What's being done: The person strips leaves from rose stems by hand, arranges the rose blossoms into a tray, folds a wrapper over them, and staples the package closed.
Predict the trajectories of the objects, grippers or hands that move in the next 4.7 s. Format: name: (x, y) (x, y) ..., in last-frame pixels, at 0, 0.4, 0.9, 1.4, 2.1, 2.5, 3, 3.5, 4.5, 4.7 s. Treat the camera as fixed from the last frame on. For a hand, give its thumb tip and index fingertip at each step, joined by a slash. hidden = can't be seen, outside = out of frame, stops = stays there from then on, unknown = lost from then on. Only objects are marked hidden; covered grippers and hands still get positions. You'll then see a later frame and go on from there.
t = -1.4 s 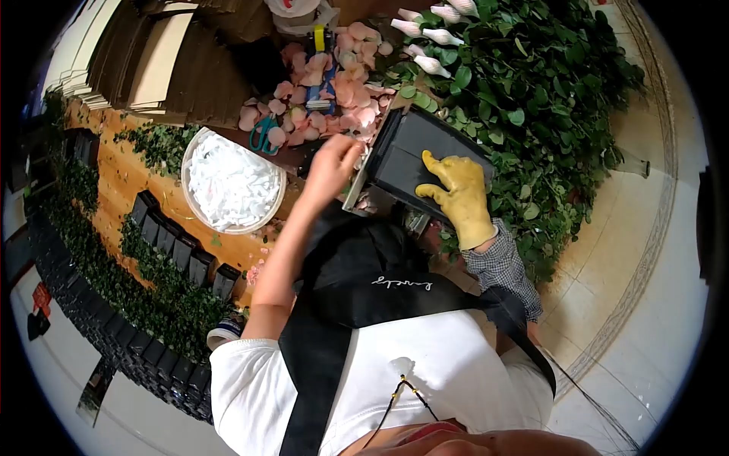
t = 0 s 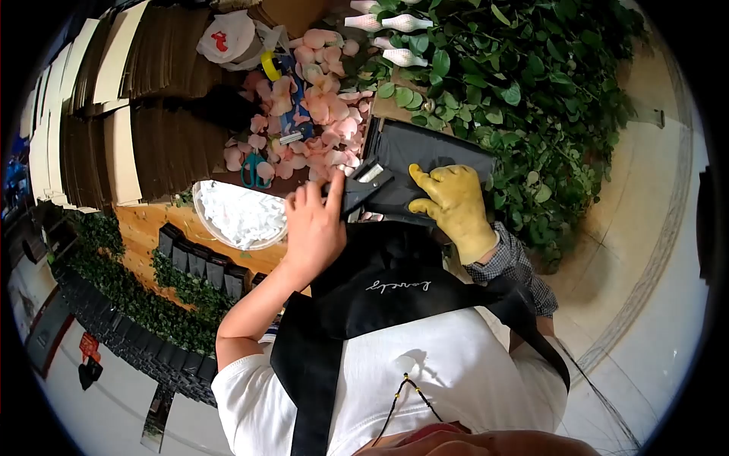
black stapler: (362, 188) (359, 188) (310, 230) (307, 188) (351, 132) (375, 147) (525, 276) (533, 246) (504, 240) (503, 233)
rose bouquet in black wrapper: (424, 166) (424, 173) (409, 175) (406, 169) (420, 172) (436, 185) (456, 189) (456, 190) (431, 176) (431, 174)
left hand: (334, 219)/(335, 169) (350, 200)/(336, 186) (314, 216)/(330, 193) (325, 195)/(328, 180) (351, 130)/(352, 138) (363, 138)/(363, 153) (446, 250)/(475, 224) (479, 242)/(486, 236) (442, 191)/(449, 184) (442, 192)/(450, 185)
right hand: (414, 207)/(414, 169) (413, 209)/(413, 170) (411, 208)/(412, 171) (408, 208)/(410, 167) (411, 209)/(413, 169) (427, 211)/(431, 182) (475, 257)/(463, 250) (501, 233)/(482, 227) (470, 249)/(482, 238) (465, 248)/(481, 236)

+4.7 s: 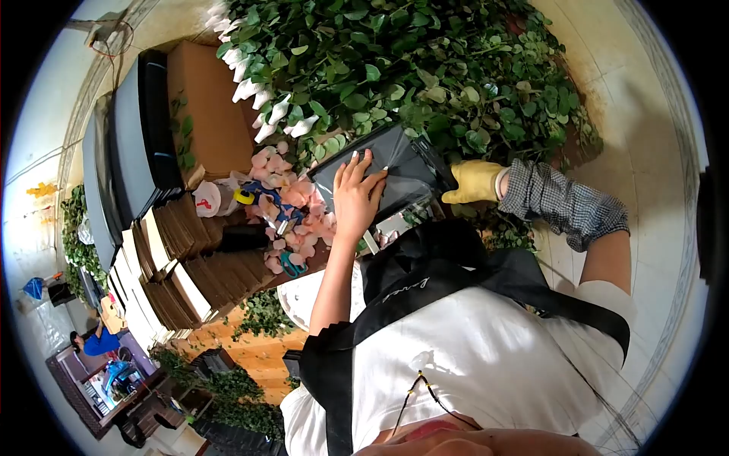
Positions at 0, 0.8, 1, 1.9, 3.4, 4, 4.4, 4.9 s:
black stapler: (435, 164) (429, 166) (431, 165) (315, 277) (279, 270) (279, 270) hidden hidden
right hand: (445, 203)/(464, 180) (448, 188)/(446, 170) (443, 184)/(446, 162) (365, 274)/(344, 257) (334, 184)/(363, 187) (283, 247)/(293, 251) (319, 272)/(323, 268) (461, 137)/(465, 161)

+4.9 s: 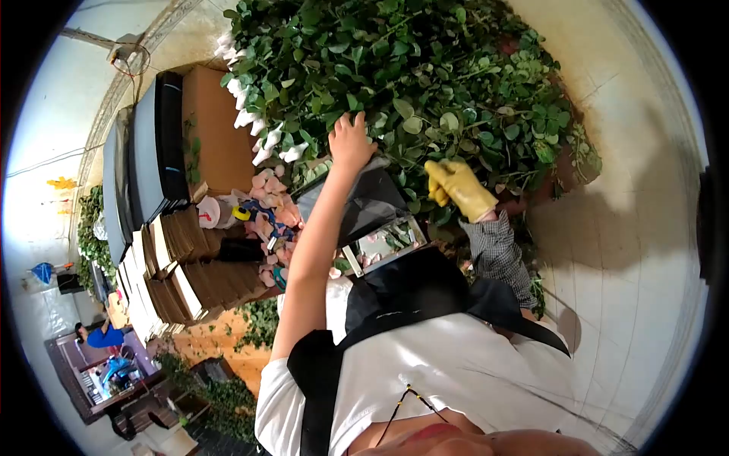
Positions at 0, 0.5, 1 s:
rose bouquet in black wrapper: (359, 199) (344, 201) (344, 200)
left hand: (377, 147)/(362, 117) (408, 206)/(404, 199) (398, 178)/(393, 153)
right hand: (428, 162)/(432, 185) (436, 160)/(433, 174) (413, 202)/(418, 209)

